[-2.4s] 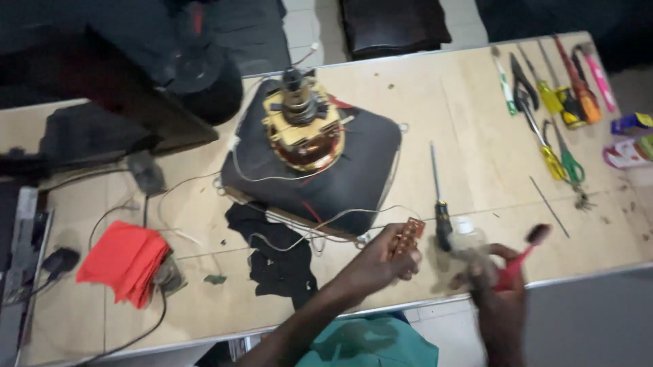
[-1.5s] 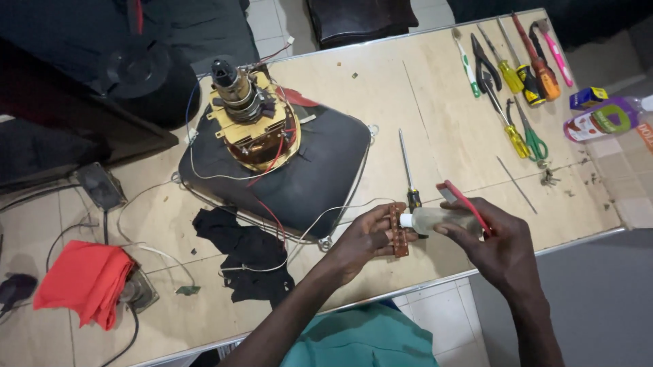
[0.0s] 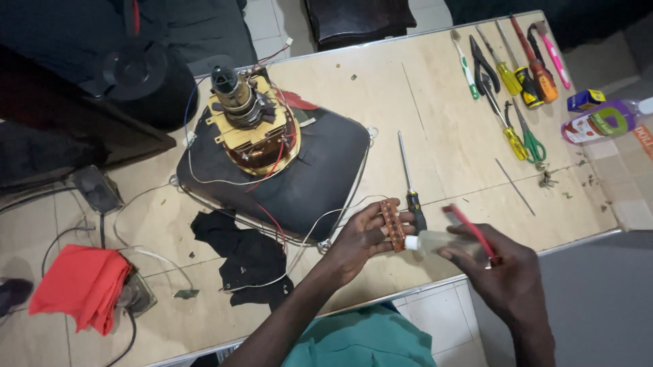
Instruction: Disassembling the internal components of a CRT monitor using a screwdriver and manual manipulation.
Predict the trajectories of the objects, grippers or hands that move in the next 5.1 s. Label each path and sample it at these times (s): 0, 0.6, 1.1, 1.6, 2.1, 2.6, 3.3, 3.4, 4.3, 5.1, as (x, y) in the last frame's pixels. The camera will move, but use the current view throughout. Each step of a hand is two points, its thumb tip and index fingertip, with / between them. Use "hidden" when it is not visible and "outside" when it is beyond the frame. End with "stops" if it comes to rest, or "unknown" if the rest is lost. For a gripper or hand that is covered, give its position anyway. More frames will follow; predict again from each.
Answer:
small brown and green circuit board with wire: (393, 225) (392, 231) (390, 231) (397, 222) (396, 216) (375, 203) (383, 226) (394, 226) (367, 217) (374, 229)
pink-red toothbrush with dark bristles: (473, 231) (521, 213) (503, 190) (422, 255) (413, 229) (405, 251) (412, 247) (428, 223) (409, 223) (406, 239)
small clear bottle with white cap: (443, 244) (494, 207) (470, 186) stops
left hand: (395, 224)/(399, 203) (385, 228)/(396, 205) (383, 227)/(395, 209) (399, 219)/(407, 207) (395, 218)/(403, 198) (387, 229)/(380, 181) (392, 246)/(388, 197) (400, 250)/(399, 202) (371, 227)/(389, 215) (385, 237)/(396, 216)
right hand: (442, 253)/(449, 221) (470, 213)/(495, 202) (468, 195)/(496, 178) (437, 271)/(429, 255) (415, 245)/(410, 228) (410, 260)/(403, 239) (415, 257)/(408, 247) (428, 240)/(421, 240) (417, 243)/(409, 227) (401, 246)/(388, 236)

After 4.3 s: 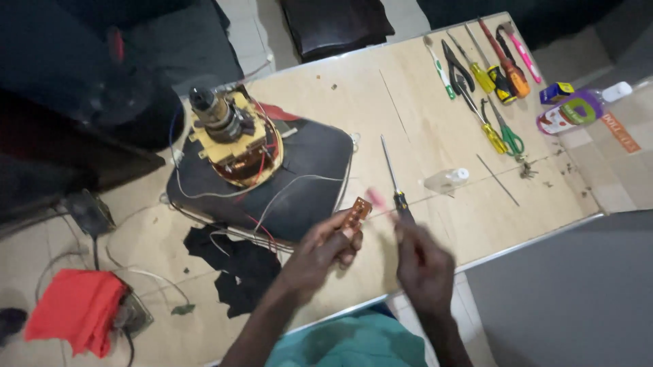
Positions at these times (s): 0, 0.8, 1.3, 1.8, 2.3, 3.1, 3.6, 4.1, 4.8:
small brown and green circuit board with wire: (354, 219) (360, 229) (361, 218) (353, 213) (360, 230) (358, 232) (354, 219) (341, 206) (350, 206)
pink-red toothbrush with dark bristles: (396, 222) (393, 237) (381, 226) (382, 251) (376, 214) (424, 191) (374, 221) (368, 269) (431, 270)
left hand: (358, 229)/(375, 215) (370, 237)/(381, 216) (355, 219)/(369, 197) (351, 213)/(367, 197) (368, 242)/(371, 209) (357, 244)/(369, 209) (352, 221)/(366, 195) (328, 189)/(342, 180) (338, 197)/(354, 179)
right hand: (405, 240)/(396, 226) (388, 244)/(376, 236) (385, 252)/(376, 227) (387, 263)/(377, 243) (381, 234)/(376, 209) (415, 211)/(417, 188) (378, 245)/(374, 228) (379, 289)/(372, 270) (435, 280)/(431, 264)

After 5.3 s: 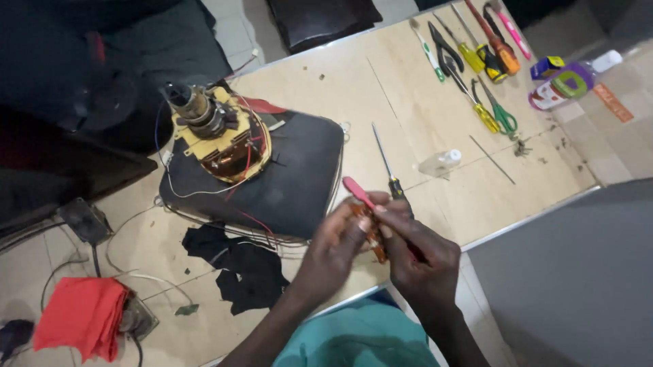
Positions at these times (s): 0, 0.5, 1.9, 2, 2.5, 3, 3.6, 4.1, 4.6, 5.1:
small brown and green circuit board with wire: (371, 230) (341, 199) (340, 219) (345, 221) (329, 209) (337, 202) (342, 194) (345, 201) (336, 212) (345, 220)
pink-red toothbrush with dark bristles: (380, 212) (371, 226) (370, 237) (357, 221) (367, 233) (400, 263) (364, 235) (370, 234) (348, 225) (358, 214)
left hand: (365, 218)/(383, 199) (334, 195)/(347, 178) (290, 190)/(344, 196) (299, 190)/(348, 191) (292, 175)/(335, 183) (312, 165)/(335, 174) (311, 165)/(342, 174) (297, 171)/(347, 179) (282, 175)/(347, 185) (316, 169)/(346, 185)
right hand: (390, 234)/(384, 218) (379, 247)/(373, 226) (377, 247)/(368, 234) (360, 237)/(350, 222) (370, 244)/(362, 227) (405, 280)/(395, 264) (374, 250)/(363, 236) (377, 249)/(371, 236) (356, 229)/(348, 210) (365, 228)/(358, 212)

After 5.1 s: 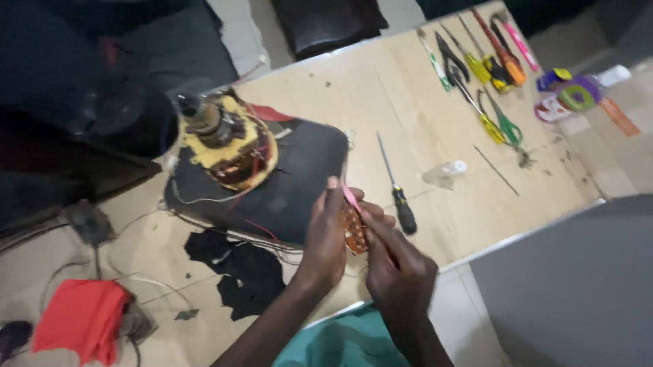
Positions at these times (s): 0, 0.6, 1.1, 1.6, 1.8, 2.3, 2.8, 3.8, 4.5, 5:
small brown and green circuit board with wire: (352, 227) (334, 203) (355, 207) (373, 224) (359, 210) (364, 214) (352, 206) (352, 203) (371, 251) (360, 277)
pink-red toothbrush with dark bristles: (366, 222) (392, 270) (393, 253) (392, 220) (384, 253) (378, 216) (368, 235) (421, 265) (506, 224) (502, 183)
small clear bottle with white cap: (444, 173) (444, 173) (444, 173) (444, 173) (444, 173) (444, 173) (444, 173) (444, 173) (444, 173) (479, 179)
left hand: (325, 176)/(354, 192) (306, 163)/(335, 178) (330, 171)/(358, 187) (337, 183)/(377, 204) (315, 175)/(366, 196) (327, 180)/(380, 197) (321, 164)/(357, 178) (331, 153)/(348, 175) (378, 219)/(379, 227) (377, 251)/(381, 249)
right hand: (373, 237)/(366, 220) (397, 282)/(390, 264) (395, 267)/(389, 251) (393, 241)/(387, 229) (386, 262)/(382, 245) (385, 232)/(379, 211) (373, 239)/(367, 223) (427, 276)/(418, 261) (456, 220)/(483, 208) (460, 190)/(472, 180)

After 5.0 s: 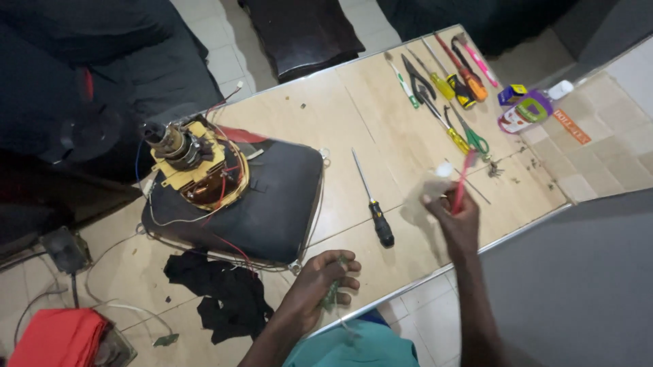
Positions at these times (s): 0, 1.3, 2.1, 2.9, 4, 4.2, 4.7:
small brown and green circuit board with wire: (333, 287) (343, 241) (348, 236) (336, 236) (327, 221) stops
pink-red toothbrush with dark bristles: (460, 189) (387, 211) (458, 214) (463, 198) (342, 262) (361, 244) (426, 216)
small clear bottle with white cap: (437, 186) (327, 233) (417, 211) (369, 157) stops
left hand: (348, 260)/(352, 258) (337, 229)/(358, 221) (333, 240)/(352, 224) (315, 241)/(332, 225) (310, 234)/(322, 212) (306, 236)/(320, 214) (304, 238)/(319, 215)
right hand: (423, 198)/(435, 187) (367, 235)/(370, 204) (432, 224)/(435, 202) (450, 204)/(448, 199) (353, 259)/(348, 250) (361, 250)/(361, 238) (425, 232)/(420, 220)

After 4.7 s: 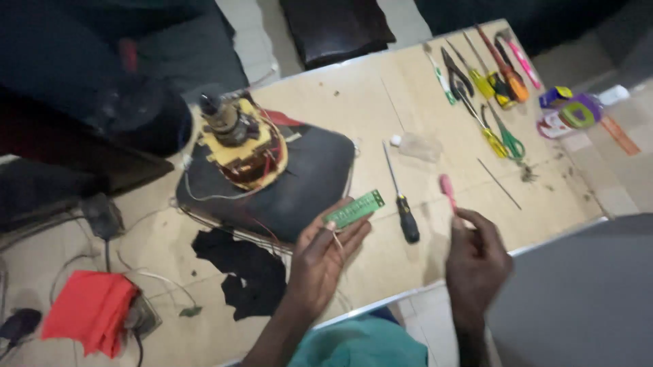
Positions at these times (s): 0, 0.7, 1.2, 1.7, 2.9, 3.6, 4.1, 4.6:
small brown and green circuit board with wire: (355, 209) (346, 206) (356, 207) (346, 215) (379, 208) (366, 206) (355, 206) (340, 199)
pink-red toothbrush with dark bristles: (456, 212) (360, 250) (365, 251) (398, 216) (416, 242) (392, 206) (386, 218) (355, 237)
left hand: (334, 224)/(347, 203) (330, 220)/(342, 198) (335, 220)/(347, 198) (327, 225)/(341, 206) (367, 192)/(382, 170) (344, 184)/(375, 170) (365, 217)/(369, 168) (339, 190)/(359, 164)
right hand: (454, 228)/(450, 216) (374, 249)/(372, 236) (379, 254)/(374, 241) (402, 222)/(401, 213) (429, 258)/(421, 236) (392, 231)/(386, 208) (382, 234)/(377, 215) (367, 246)/(357, 242)

